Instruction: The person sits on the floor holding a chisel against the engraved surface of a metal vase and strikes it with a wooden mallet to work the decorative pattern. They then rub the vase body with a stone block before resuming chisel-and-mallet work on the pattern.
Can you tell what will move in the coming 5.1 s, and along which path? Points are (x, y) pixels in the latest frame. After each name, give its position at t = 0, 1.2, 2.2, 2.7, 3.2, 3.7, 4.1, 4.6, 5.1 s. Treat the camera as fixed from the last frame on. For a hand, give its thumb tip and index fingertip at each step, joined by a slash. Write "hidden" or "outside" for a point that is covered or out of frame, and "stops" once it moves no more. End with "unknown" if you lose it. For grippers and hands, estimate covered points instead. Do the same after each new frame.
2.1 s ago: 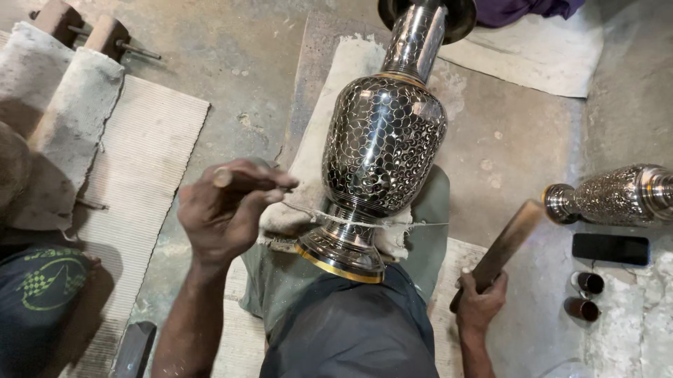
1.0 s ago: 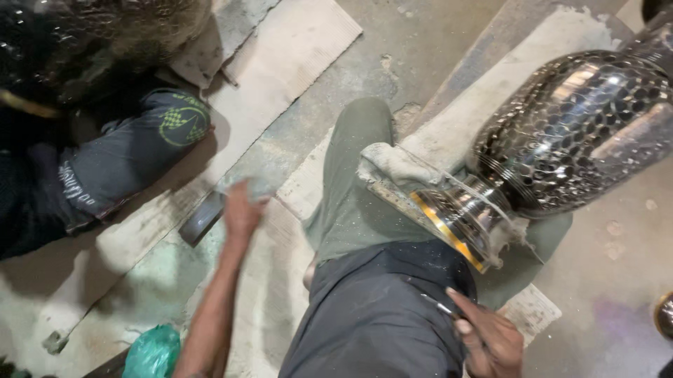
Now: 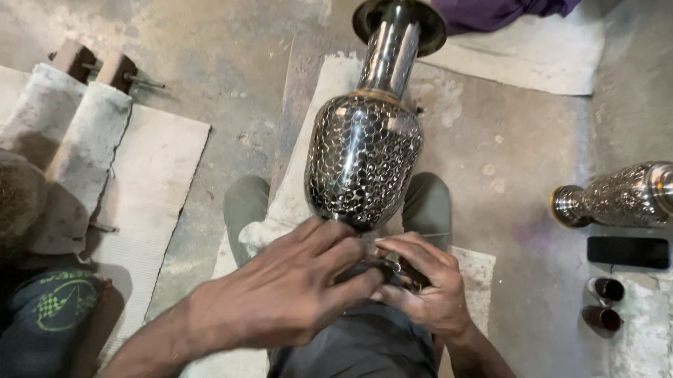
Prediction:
dark sharpening stone block: (363, 273) (352, 125) (344, 124) (337, 145) (301, 216) (299, 215) (301, 217) (307, 223) (309, 226)
thin metal chisel: (405, 273) (440, 206) (421, 175) (444, 208) (410, 265) (399, 276) (375, 262) (402, 270) (382, 259)
left hand: (338, 308)/(371, 270) (314, 118)/(362, 122) (326, 120)/(369, 125) (326, 111)/(370, 109) (282, 195)/(327, 188) (270, 221)/(314, 209) (271, 215)/(311, 206) (273, 214)/(310, 197) (275, 210)/(310, 197)
right hand: (371, 296)/(383, 241) (417, 220)/(405, 194) (423, 213)/(402, 182) (427, 221)/(409, 198) (394, 272)/(385, 257) (392, 277)/(374, 252) (378, 280)/(358, 254) (394, 270)/(375, 245) (377, 274)/(360, 249)

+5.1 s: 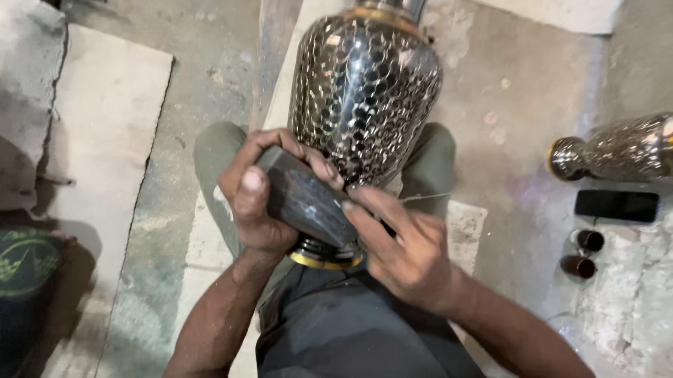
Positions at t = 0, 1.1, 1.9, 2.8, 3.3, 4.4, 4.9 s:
dark sharpening stone block: (305, 200) (320, 193) (315, 193) (318, 195) (322, 195) (316, 192) (307, 194)
thin metal chisel: (381, 222) (404, 216) (391, 206) (394, 207) (408, 221) (406, 212) (389, 207)
left hand: (256, 168)/(299, 151) (268, 164)/(314, 137) (272, 163)/(314, 143) (273, 166)/(319, 144) (276, 169)/(320, 149) (276, 166)/(320, 137) (269, 168)/(316, 148)
right hand: (374, 237)/(357, 211) (388, 220)/(373, 199) (383, 226)/(366, 203) (387, 232)/(367, 208) (393, 213)/(377, 198) (397, 213)/(382, 199) (388, 222)/(369, 207)

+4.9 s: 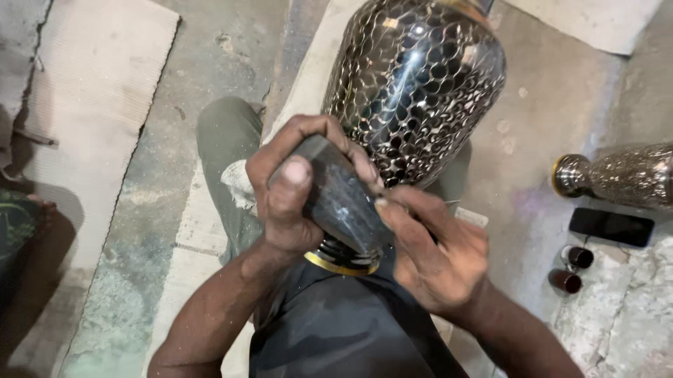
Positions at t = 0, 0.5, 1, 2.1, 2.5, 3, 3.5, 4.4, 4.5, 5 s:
dark sharpening stone block: (335, 195) (342, 199) (329, 194) (341, 194) (345, 199) (344, 198) (338, 199) (346, 199) stops
thin metal chisel: (412, 215) (431, 237) (402, 219) (414, 217) (422, 227) (419, 223) (411, 220) (424, 237) (425, 230) (424, 230)
right hand: (408, 230)/(393, 213) (411, 224)/(405, 208) (397, 238)/(384, 218) (401, 235)/(389, 216) (409, 226)/(397, 209) (403, 228)/(393, 209) (401, 229)/(389, 210) (404, 245)/(398, 221) (403, 242)/(401, 223) (407, 227)/(399, 209)

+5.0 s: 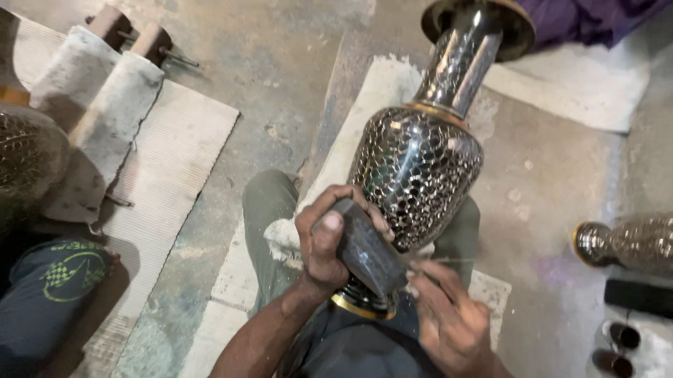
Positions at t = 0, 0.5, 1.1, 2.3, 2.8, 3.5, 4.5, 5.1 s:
thin metal chisel: (435, 283) (426, 265) (437, 269) (435, 279) (430, 275) (429, 268) (437, 272) (434, 281)

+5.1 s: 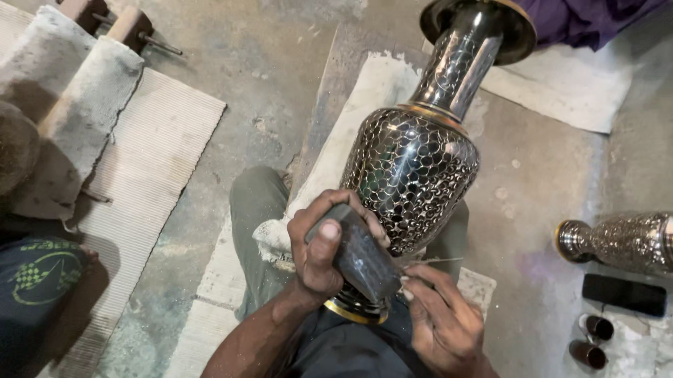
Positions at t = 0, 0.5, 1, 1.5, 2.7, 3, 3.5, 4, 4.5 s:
thin metal chisel: (427, 283) (419, 273) (412, 267) (428, 279) (408, 278) (404, 272) (413, 281) (425, 289) (406, 271)
left hand: (331, 226)/(362, 210) (326, 220)/(358, 207) (325, 220)/(356, 205) (334, 220)/(364, 203) (317, 224)/(349, 211) stops
right hand: (410, 282)/(405, 269) (404, 286)/(395, 264) (396, 283)/(391, 266) (410, 280)/(404, 265) (390, 287)/(390, 272) (390, 289)/(388, 269) (394, 292)/(390, 273) (406, 288)/(399, 271) (397, 287)/(390, 270)

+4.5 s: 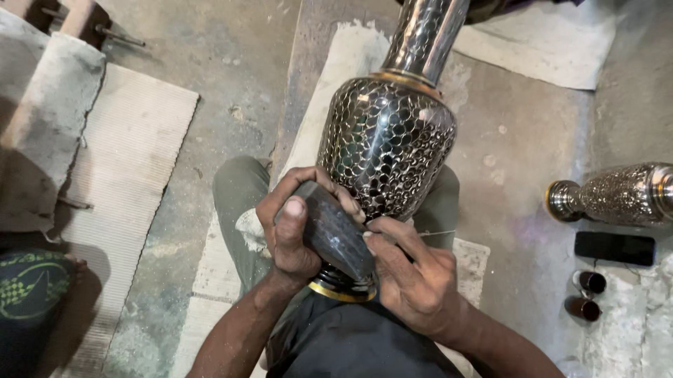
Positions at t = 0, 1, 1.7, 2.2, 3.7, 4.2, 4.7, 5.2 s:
thin metal chisel: (395, 245) (408, 249) (407, 244) (408, 249) (398, 248) (409, 255) (404, 266) (416, 277)
right hand: (388, 261)/(379, 245) (396, 262)/(387, 246) (395, 259)/(389, 243) (391, 262)/(382, 243) (386, 260)/(378, 242) (392, 267)/(385, 248) (399, 273)/(393, 255) (400, 277)/(388, 257)

